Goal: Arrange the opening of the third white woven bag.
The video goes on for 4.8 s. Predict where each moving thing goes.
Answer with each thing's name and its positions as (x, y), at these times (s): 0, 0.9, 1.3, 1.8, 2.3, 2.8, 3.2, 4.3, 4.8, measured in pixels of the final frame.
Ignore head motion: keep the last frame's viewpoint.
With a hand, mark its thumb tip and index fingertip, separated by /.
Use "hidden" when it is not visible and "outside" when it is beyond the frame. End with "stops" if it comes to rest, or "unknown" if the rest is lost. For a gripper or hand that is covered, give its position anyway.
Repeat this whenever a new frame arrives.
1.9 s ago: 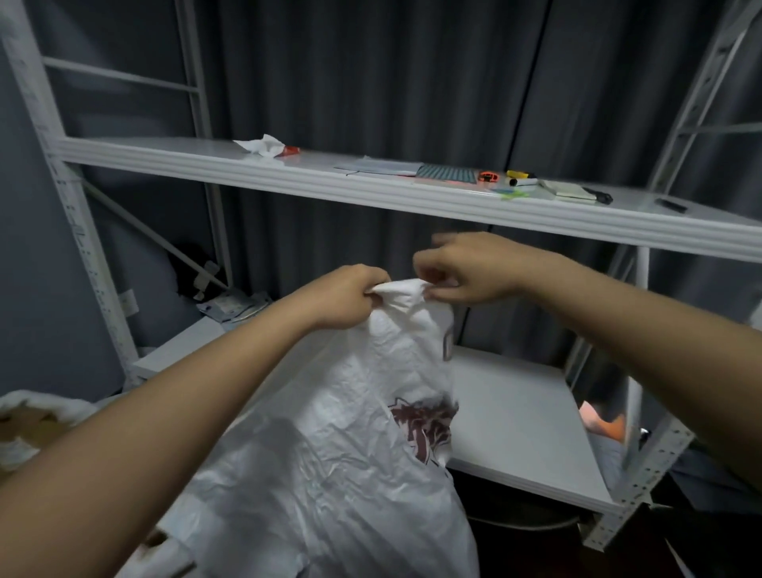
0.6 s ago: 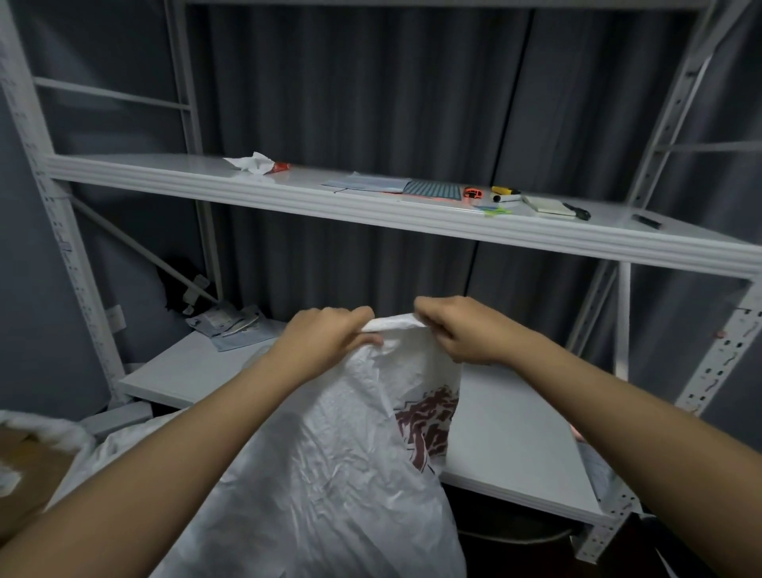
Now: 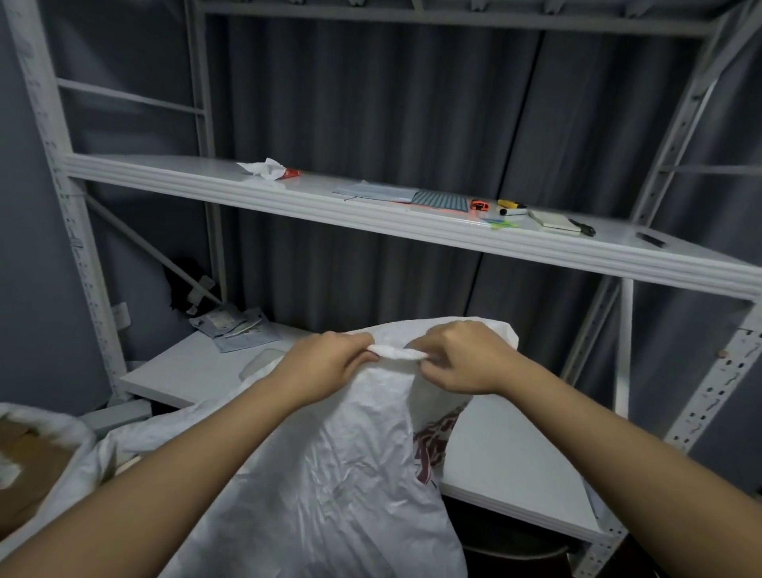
white woven bag with red print: (339, 465) (342, 488) (344, 489) (345, 485) (353, 497) (340, 482) (349, 504) (348, 557) (368, 513)
left hand: (374, 347)/(365, 351) (382, 409)/(364, 401) (386, 417)/(370, 414) (372, 416)/(364, 418) (378, 430)/(369, 418) (318, 367)/(328, 365) (334, 399)/(337, 401) (275, 419)/(286, 401) (259, 435)/(243, 433)
right hand: (418, 357)/(408, 354) (387, 395)/(390, 400) (420, 400)/(404, 397) (375, 426)/(378, 418) (377, 418)/(382, 427) (384, 396)/(392, 405) (374, 440)/(384, 418) (319, 514)/(326, 499) (262, 503)/(269, 499)

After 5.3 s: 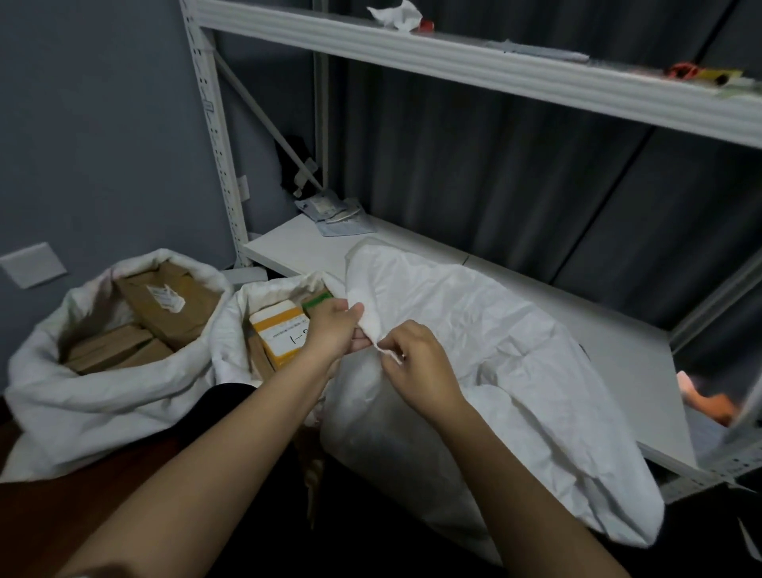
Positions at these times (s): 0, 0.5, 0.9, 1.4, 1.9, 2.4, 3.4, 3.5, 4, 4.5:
white woven bag with red print: (476, 387) (454, 385) (438, 422) (443, 418) (424, 426) (426, 431) (447, 438) (452, 449) (463, 433) (497, 418)
left hand: (360, 303)/(364, 311) (360, 302)/(358, 320) (356, 314)/(363, 329) (366, 310)/(357, 326) (353, 310)/(356, 331) (395, 299)/(379, 304) (430, 279)/(410, 293) (459, 306)/(442, 307) (465, 273)/(451, 298) (521, 270)/(496, 279)
right hand: (380, 352)/(380, 350) (355, 361)/(353, 355) (373, 324)/(379, 321) (371, 345)/(374, 341) (402, 342)/(412, 323) (394, 336)/(398, 332) (458, 341)/(461, 331) (455, 336)/(456, 329) (486, 326)/(517, 333) (525, 299)/(528, 332)

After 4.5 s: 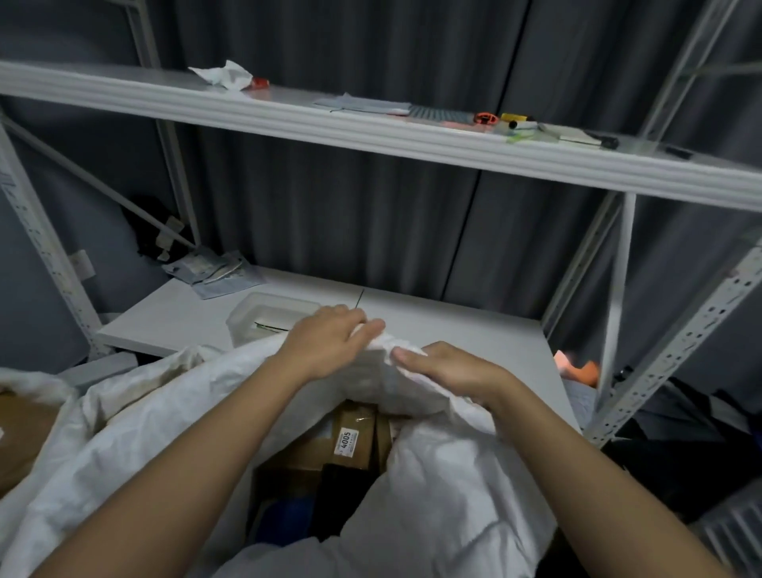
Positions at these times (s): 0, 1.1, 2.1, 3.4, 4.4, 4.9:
white woven bag with red print: (387, 489) (435, 426) (372, 460) (404, 522) (399, 507) (388, 505)
left hand: (381, 323)/(365, 331) (449, 287)/(419, 293) (468, 288)/(455, 289) (490, 325)/(469, 344) (473, 348)/(435, 373) (449, 368)/(434, 375)
right hand: (388, 353)/(402, 382) (483, 306)/(470, 318) (472, 287)/(475, 279) (510, 360)/(487, 350) (497, 365)/(497, 384) (448, 366)/(443, 377)

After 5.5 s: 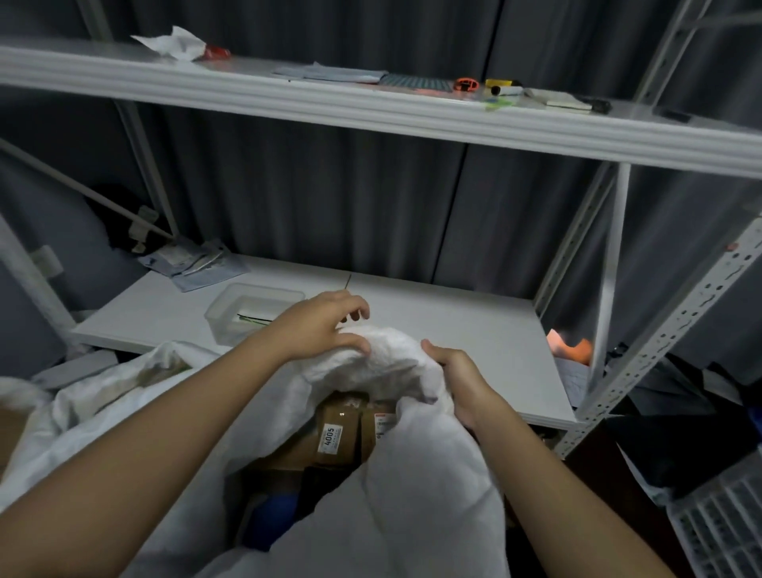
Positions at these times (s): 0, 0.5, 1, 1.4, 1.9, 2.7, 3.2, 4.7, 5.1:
white woven bag with red print: (351, 495) (329, 503) (340, 515) (334, 517) (330, 520) (281, 568) outside outside outside
left hand: (375, 346)/(366, 322) (344, 395)/(330, 368) (342, 374)/(330, 346) (340, 404)/(329, 380) (313, 386)/(300, 358) (277, 444)/(258, 423) (265, 458)/(256, 426) (135, 494)/(95, 524) (93, 526)/(119, 524)
right hand: (415, 350)/(397, 371) (439, 338)/(444, 354) (360, 352)/(358, 372) (349, 367)/(359, 390) (321, 365)/(326, 380) (276, 395)/(293, 417) (270, 419)/(280, 440) (178, 467)/(181, 478) (206, 437)/(208, 456)

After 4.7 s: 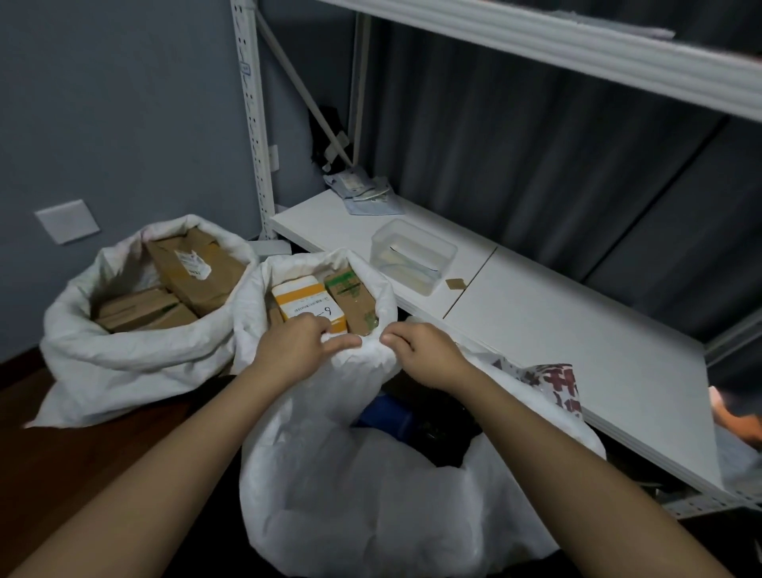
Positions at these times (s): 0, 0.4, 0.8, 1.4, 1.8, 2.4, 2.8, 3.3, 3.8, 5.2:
white woven bag with red print: (387, 471) (381, 474) (388, 480) (440, 478) (478, 462) (463, 394) (450, 379) (455, 387) (461, 385) (472, 362)
left hand: (363, 336)/(323, 347) (324, 346)/(336, 354) (352, 363)/(330, 383) (403, 367)/(386, 372) (478, 336)/(465, 343) (462, 298)/(452, 294) (432, 274)/(414, 273) (463, 286)/(443, 285) (435, 269)/(414, 274) (465, 300)/(468, 267)
right hand: (385, 333)/(379, 344) (406, 321)/(402, 336) (403, 327)/(398, 336) (432, 347)/(425, 343) (455, 407)/(471, 386) (471, 295)/(471, 285) (496, 324)/(479, 307) (463, 360)/(490, 351) (516, 353)/(500, 340) (555, 302)/(539, 288)

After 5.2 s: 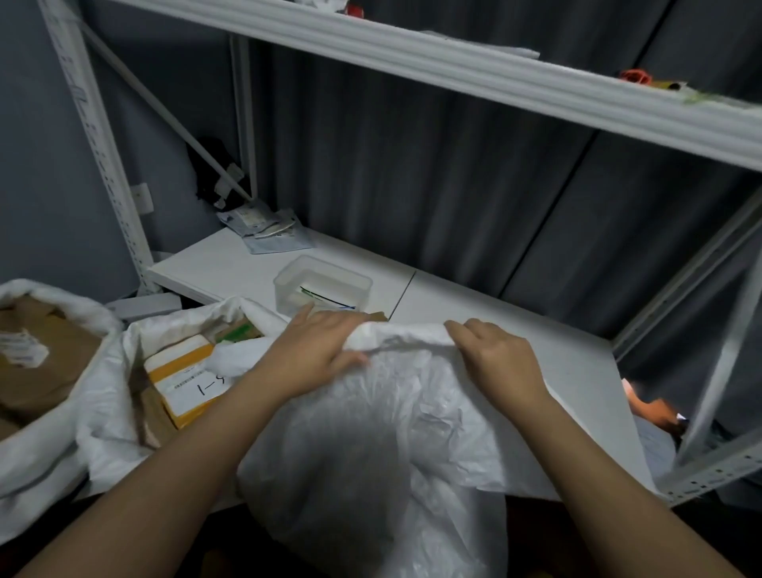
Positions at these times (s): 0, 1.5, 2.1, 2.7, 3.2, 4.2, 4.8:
white woven bag with red print: (387, 441) (411, 487) (436, 519) (445, 549) outside outside (431, 573)
left hand: (369, 361)/(369, 317) (480, 336)/(454, 332) (495, 337)/(460, 331) (566, 404)/(505, 406) (567, 566)/(538, 498) (586, 509)/(551, 502) (595, 461)/(544, 467)
right hand: (472, 348)/(453, 332) (502, 338)/(486, 314) (600, 349)/(603, 357) (564, 346)/(573, 321) (552, 437)/(543, 433) (601, 542)/(573, 555) (570, 502)/(551, 482)

